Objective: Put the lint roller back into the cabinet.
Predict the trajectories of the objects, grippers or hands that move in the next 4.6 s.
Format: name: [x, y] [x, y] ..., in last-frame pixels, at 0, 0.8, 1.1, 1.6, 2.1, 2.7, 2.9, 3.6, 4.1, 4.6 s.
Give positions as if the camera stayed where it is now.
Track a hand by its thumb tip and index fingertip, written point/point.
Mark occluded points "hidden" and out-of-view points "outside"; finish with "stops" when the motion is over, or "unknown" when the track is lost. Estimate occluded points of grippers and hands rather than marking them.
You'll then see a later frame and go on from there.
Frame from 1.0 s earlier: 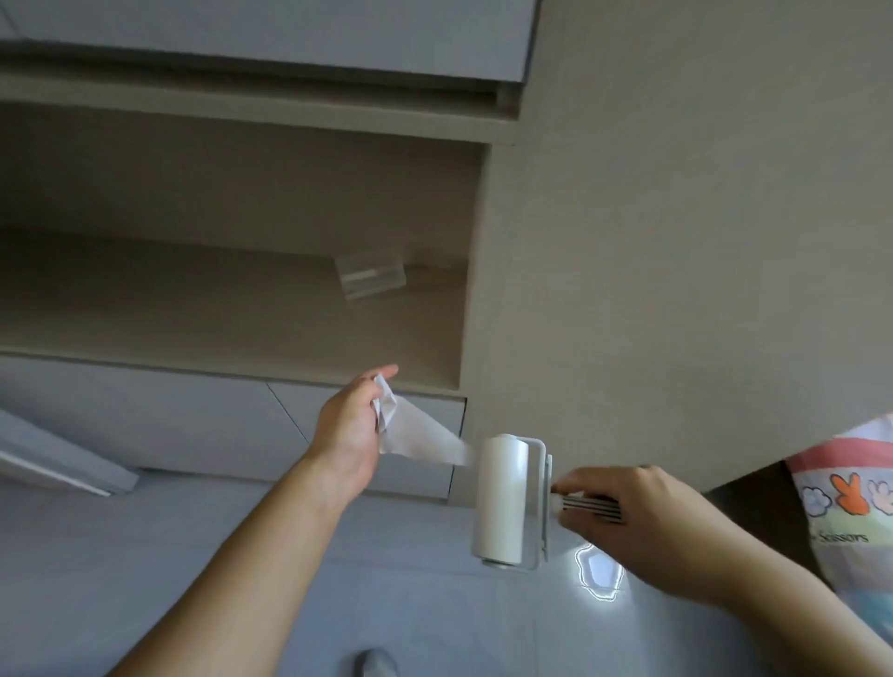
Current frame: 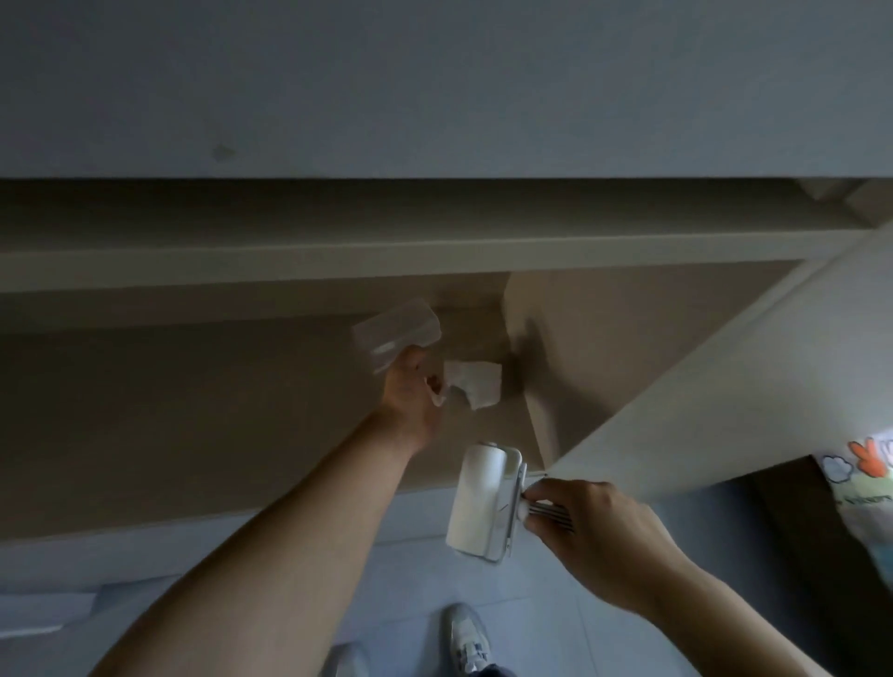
white lint roller: [494, 504] [452, 497] [434, 495] [453, 600] [440, 583] [439, 579] [438, 573] [421, 574] stops
clear plastic roller cover: [396, 332] [385, 339] [368, 371] [406, 427] [410, 418] [421, 420] [432, 425] [435, 429] [434, 437] [435, 459]
left hand: [432, 354]/[443, 360] [397, 355]/[340, 335] [385, 377]/[354, 375] [400, 434]/[407, 444] [412, 437]/[411, 429] [432, 430]/[422, 427] [444, 441]/[434, 432] [444, 459]/[425, 436] [440, 470]/[426, 442] [430, 493]/[426, 464]
right hand: [524, 510]/[522, 500] [472, 518]/[477, 505] [459, 509]/[462, 492] [507, 597]/[489, 564] [499, 601]/[490, 564] [507, 598]/[471, 548] [507, 593]/[472, 549] [489, 584]/[457, 541] [487, 589]/[455, 549] [493, 593]/[468, 557]

